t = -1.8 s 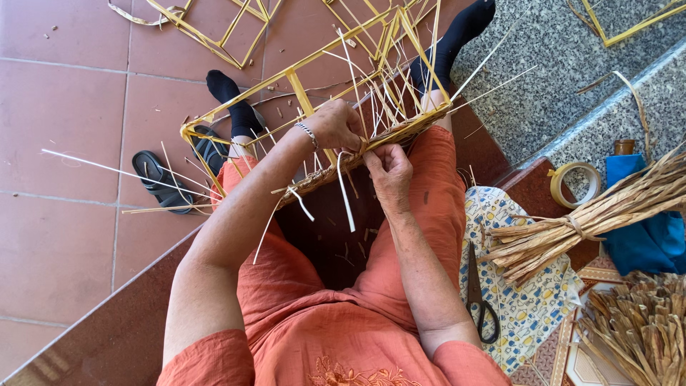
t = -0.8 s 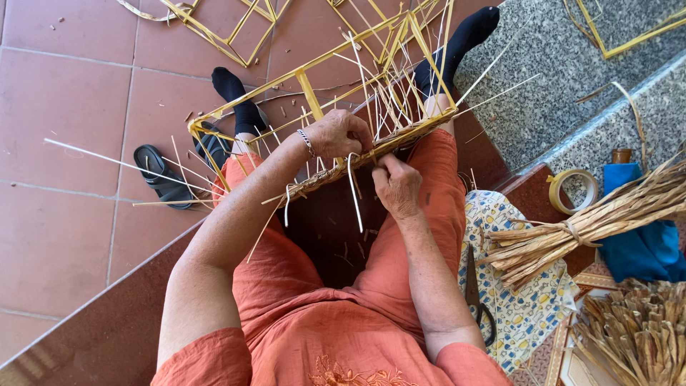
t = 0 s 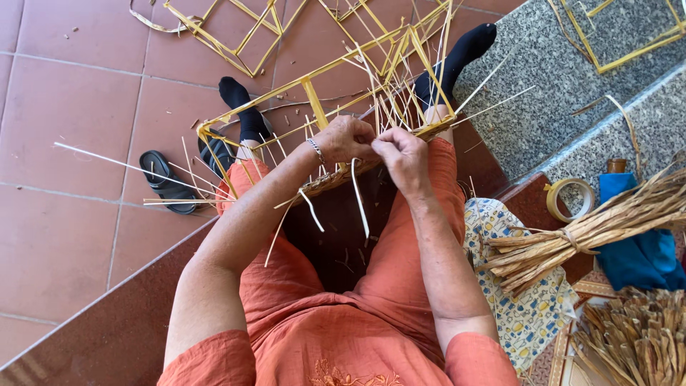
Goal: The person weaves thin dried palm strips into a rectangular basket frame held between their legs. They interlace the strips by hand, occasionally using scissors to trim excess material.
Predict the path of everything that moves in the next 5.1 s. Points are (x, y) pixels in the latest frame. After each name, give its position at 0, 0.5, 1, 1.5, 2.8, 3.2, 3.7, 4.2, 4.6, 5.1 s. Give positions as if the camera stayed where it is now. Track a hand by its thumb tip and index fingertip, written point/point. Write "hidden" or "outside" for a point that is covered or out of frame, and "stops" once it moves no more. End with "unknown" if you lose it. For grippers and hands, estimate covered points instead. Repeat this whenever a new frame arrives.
black scissors: (474, 302) (474, 302) (474, 302) (474, 302) hidden (479, 289) (488, 287) (502, 279) (429, 209) (428, 203)
left hand: (376, 156)/(370, 147) (378, 136)/(379, 133) (376, 153)/(377, 152) (374, 148)/(366, 145) (270, 124)/(274, 114) (297, 227)/(301, 217) (361, 188)/(361, 176) (381, 156)/(384, 157) (375, 162)/(378, 162) (374, 167)/(378, 169)
right hand: (379, 140)/(378, 144) (387, 154)/(393, 154) (381, 154)/(388, 155) (377, 156)/(385, 151) (459, 204)/(452, 208) (482, 301)/(495, 293) (485, 311)/(504, 302) (529, 290)/(502, 253) (451, 206)/(441, 189) (450, 201)/(437, 188)

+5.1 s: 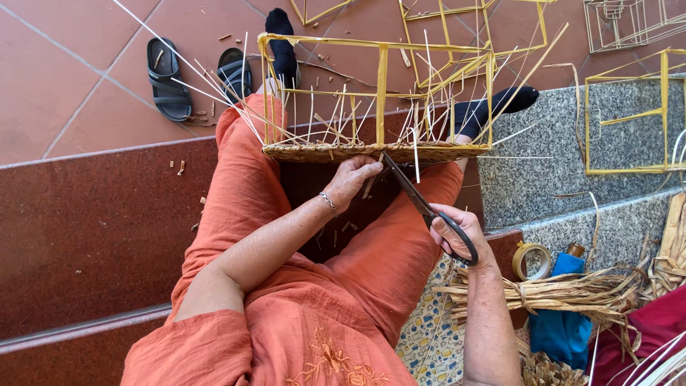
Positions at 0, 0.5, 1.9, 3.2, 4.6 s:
yellow basket frame with woven base: (377, 105) (377, 105) (387, 104) (372, 110) (352, 100)
black scissors: (428, 211) (431, 206) (382, 185) (416, 334) outside
left hand: (382, 163)/(383, 167) (380, 165)/(380, 167) (340, 164)/(344, 164) (260, 147)/(257, 140) (281, 208)/(287, 201)
right hand: (435, 222)/(426, 207) (431, 219)/(426, 202) (413, 209)/(404, 192) (392, 340)/(413, 337) (470, 283)/(480, 284)

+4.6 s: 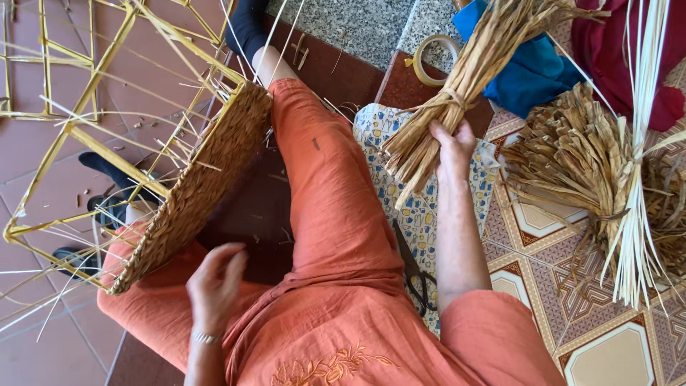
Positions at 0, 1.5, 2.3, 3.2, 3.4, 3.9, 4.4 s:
tied bundle of dried palm strips: (463, 86) (432, 117) (432, 112) (445, 121) (444, 127) (494, 114) (503, 125)
single dried palm strip: hidden hidden hidden hidden (399, 180) (370, 181) (317, 195)
left hand: (240, 257)/(238, 249) (349, 177)/(350, 160) (355, 187)/(352, 162) (389, 235)/(395, 229) (386, 202)/(384, 192) (298, 228)/(300, 227) (265, 246)/(272, 247)
right hand: (434, 122)/(445, 110) (411, 169)/(417, 146) (414, 150)/(409, 146) (441, 163)/(418, 135) (431, 168)/(416, 138) (477, 136)/(471, 124) (403, 158)/(396, 156)

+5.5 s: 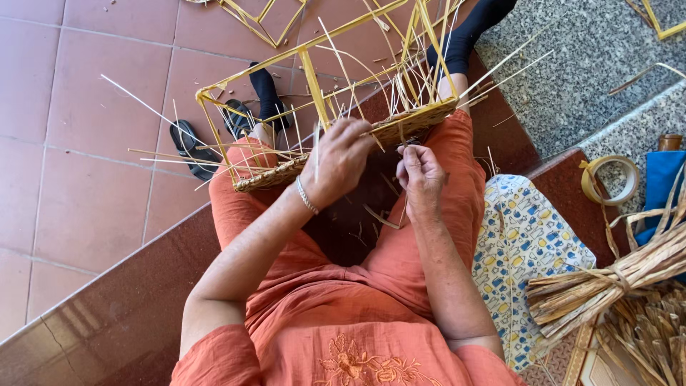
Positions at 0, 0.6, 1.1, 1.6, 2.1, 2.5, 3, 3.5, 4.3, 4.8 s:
single dried palm strip: (405, 198) (375, 159) (374, 178) (370, 171) (368, 164) (371, 161) (381, 157) (396, 179) (442, 194) (407, 178)
left hand: (363, 150)/(370, 140) (355, 142)/(361, 137) (351, 138)/(360, 142) (352, 136)/(359, 139) (357, 138)/(365, 136) (360, 137)/(364, 133) (357, 121)/(358, 117) (368, 135)/(361, 117) (376, 140)/(373, 131) (375, 140)/(382, 121)
right hand: (408, 150)/(401, 151) (377, 167)/(374, 161) (373, 160)/(372, 159) (366, 147)/(367, 146) (366, 144)/(367, 142) (367, 145)/(367, 142) (380, 157)/(381, 153) (413, 195)/(405, 187) (488, 197)/(486, 185) (418, 178)/(412, 190)

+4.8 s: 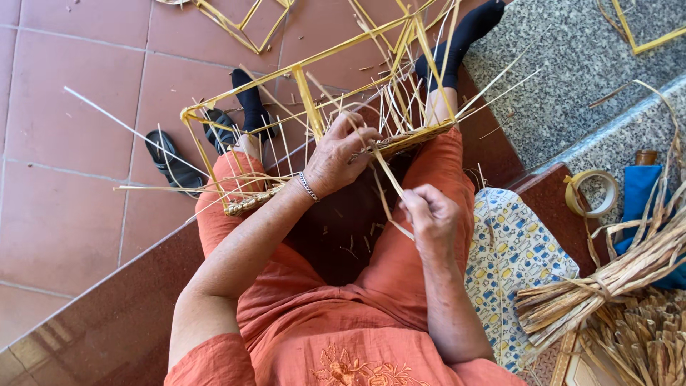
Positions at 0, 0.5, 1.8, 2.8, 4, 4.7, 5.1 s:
single dried palm strip: (399, 193) (377, 152) (362, 132) (363, 133) (377, 165) (416, 207) (461, 219)
left hand: (366, 155)/(373, 137) (366, 157)/(368, 150) (370, 147)/(370, 139) (369, 156)/(364, 138) (370, 156)/(371, 147) (372, 150)/(373, 145) (350, 132)/(365, 121)
right hand: (410, 193)/(404, 205) (373, 159)/(382, 157) (372, 157)/(380, 155) (378, 162)/(384, 163) (377, 174)/(382, 175) (435, 216)/(427, 213) (530, 259)/(497, 245)

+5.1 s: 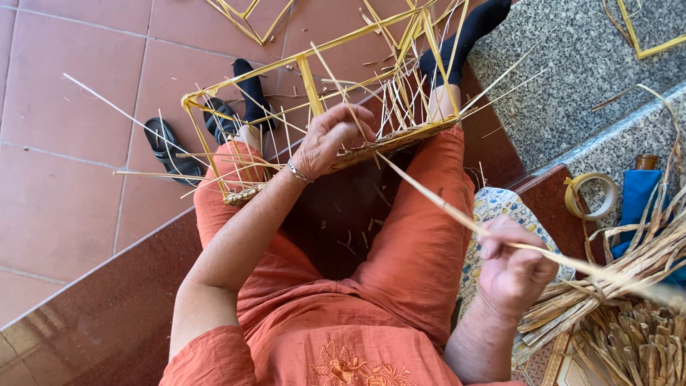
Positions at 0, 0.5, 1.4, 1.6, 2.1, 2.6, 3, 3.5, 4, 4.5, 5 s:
single dried palm strip: (461, 218) (390, 183) (370, 131) (378, 129) (378, 151) (439, 195) (444, 200) (436, 198) (423, 221) (385, 151) (374, 138)
left hand: (352, 126)/(367, 116) (374, 140)/(373, 122) (374, 147)/(369, 135) (373, 146)/(369, 138) (375, 136)/(375, 133) (362, 148)/(383, 139) (375, 154)/(376, 144) (374, 150)/(377, 143) (379, 135)/(380, 120) (377, 126)/(375, 121) (379, 140)/(376, 131)
right hand: (529, 259)/(496, 244) (392, 168)/(392, 203) (376, 149)/(386, 151) (372, 153)/(385, 151) (397, 170)/(398, 172) (499, 246)/(504, 232) (395, 168)/(401, 168) (451, 208)/(446, 193) (442, 209)/(437, 232) (416, 149)/(392, 172) (381, 149)/(389, 151)

